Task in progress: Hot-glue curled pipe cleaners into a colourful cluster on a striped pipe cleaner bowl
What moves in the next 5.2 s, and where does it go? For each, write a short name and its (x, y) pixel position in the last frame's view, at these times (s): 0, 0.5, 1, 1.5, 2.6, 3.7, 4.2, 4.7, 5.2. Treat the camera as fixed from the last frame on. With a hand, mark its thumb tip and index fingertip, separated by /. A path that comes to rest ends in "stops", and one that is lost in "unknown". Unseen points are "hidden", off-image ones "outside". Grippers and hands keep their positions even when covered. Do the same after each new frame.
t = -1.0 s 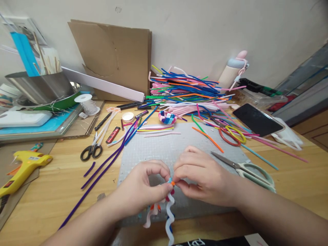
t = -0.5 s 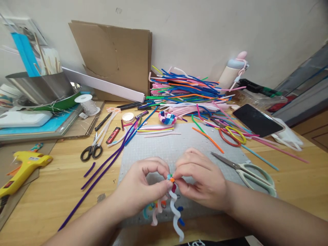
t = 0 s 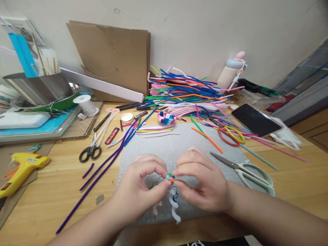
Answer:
cluster of colourful curled pipe cleaners: (168, 194) (167, 194) (167, 195) (169, 190) (168, 189) (160, 156) stops
left hand: (171, 181)/(169, 184) (168, 176)/(166, 182) (166, 178)/(165, 182) (168, 173)/(167, 177) (166, 168)/(164, 170) (160, 164)/(159, 163) stops
right hand: (177, 179)/(174, 180) (173, 176)/(171, 178) (170, 178)/(172, 185) (175, 170)/(172, 168) (171, 170)/(163, 169) (164, 163)/(164, 166) (164, 163)/(165, 167) stops

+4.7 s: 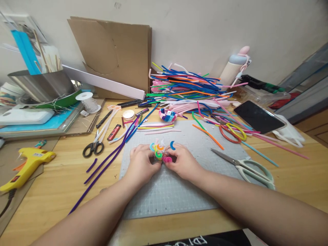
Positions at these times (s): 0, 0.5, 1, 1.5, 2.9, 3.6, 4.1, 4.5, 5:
cluster of colourful curled pipe cleaners: (162, 152) (162, 153) (168, 152) (164, 176) (167, 184) (164, 205) (163, 215) stops
left hand: (158, 162)/(161, 159) (160, 161)/(161, 159) (155, 163)/(169, 164) (163, 165)/(163, 164) (169, 173)/(167, 175) (171, 184)/(168, 184) (172, 192)/(171, 190) (172, 194)/(172, 192) (173, 196)/(170, 193)
right hand: (165, 159)/(166, 163) (165, 160)/(167, 163) (170, 169)/(172, 167) (178, 157)/(181, 165) (167, 173)/(171, 172) (173, 178)/(172, 178) (174, 184)/(172, 189) stops

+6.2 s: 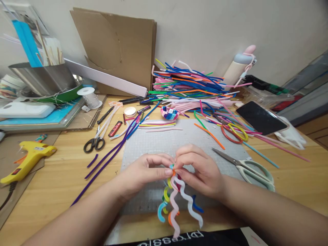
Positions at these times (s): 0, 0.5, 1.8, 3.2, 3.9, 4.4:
cluster of colourful curled pipe cleaners: (174, 193) (170, 191) (167, 190) (168, 192) (165, 188) (169, 191)
left hand: (176, 174)/(178, 173) (174, 176)/(173, 174) (175, 177)/(174, 176) (180, 182)/(171, 182) (175, 175)/(172, 174) (177, 177)/(170, 177)
right hand: (179, 170)/(175, 173) (176, 170)/(174, 173) (177, 170)/(173, 172) (181, 177)/(175, 179) (178, 170)/(175, 173) (178, 174)/(173, 175)

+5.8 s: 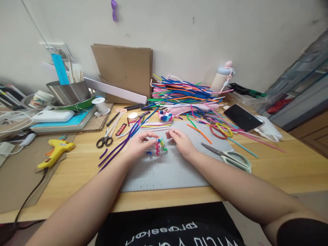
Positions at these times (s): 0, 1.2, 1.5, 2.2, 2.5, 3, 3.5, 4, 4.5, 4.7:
cluster of colourful curled pipe cleaners: (159, 147) (168, 162) (169, 159) (159, 137) (160, 137) (159, 139) (159, 138) (161, 135) (159, 141) (158, 143)
left hand: (157, 141)/(158, 138) (164, 169)/(164, 159) (164, 160)/(161, 160) (143, 133)/(142, 127) (149, 136)/(148, 127) (150, 138)/(147, 133) (146, 138)/(145, 138) (148, 139)/(146, 138) (146, 139)/(146, 138) (147, 140)/(146, 133)
right hand: (169, 131)/(166, 135) (172, 138)/(175, 141) (180, 175)/(190, 173) (166, 141)/(166, 144) (164, 142)/(165, 145) (164, 142)/(162, 145) (165, 140)/(163, 143) (166, 138)/(165, 141) (167, 138)/(164, 141) (166, 141)/(163, 143)

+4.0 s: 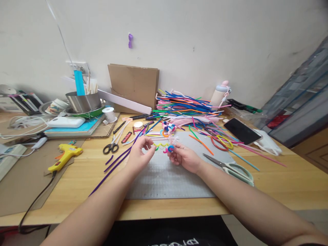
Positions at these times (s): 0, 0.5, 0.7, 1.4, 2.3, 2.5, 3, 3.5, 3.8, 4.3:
cluster of colourful curled pipe cleaners: (166, 143) (165, 148) (164, 151) (161, 156) (162, 155) (164, 154) (166, 149) (167, 151) (167, 149) (169, 145)
left hand: (154, 147)/(153, 146) (153, 146)/(153, 145) (154, 147)/(153, 140) (159, 150)/(160, 149) (157, 150)/(161, 143) (154, 147)/(157, 139) (152, 143)/(153, 139) (150, 140)/(149, 140) (152, 141)/(150, 141) (158, 149)/(156, 146)
right hand: (172, 146)/(170, 149) (172, 146)/(169, 150) (171, 149)/(168, 151) (170, 152)/(165, 152) (170, 151)/(166, 152) (171, 150)/(167, 150) (172, 150)/(167, 154) (172, 154)/(167, 159) (172, 152)/(168, 159) (173, 148)/(170, 153)

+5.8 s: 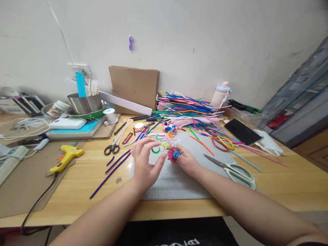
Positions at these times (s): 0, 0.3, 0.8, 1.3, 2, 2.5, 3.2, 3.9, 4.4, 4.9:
cluster of colourful curled pipe cleaners: (168, 148) (168, 149) (175, 146) (178, 145) (169, 154) (170, 154) (171, 163) (174, 162) (177, 157) (179, 157)
left hand: (165, 154)/(161, 145) (159, 147)/(157, 145) (163, 150)/(162, 151) (157, 149)/(159, 145) (171, 157)/(167, 152) (170, 156)/(167, 157) (171, 161)/(172, 159) (173, 162)/(172, 158) (172, 161)/(172, 160) (174, 163)/(176, 162)
right hand: (172, 149)/(169, 153) (172, 149)/(168, 152) (177, 145)/(174, 148) (177, 148)/(173, 153) (172, 157)/(164, 158) (174, 158)/(172, 168) (176, 160)/(169, 159) (175, 159)/(170, 159) (176, 155)/(172, 159) unknown

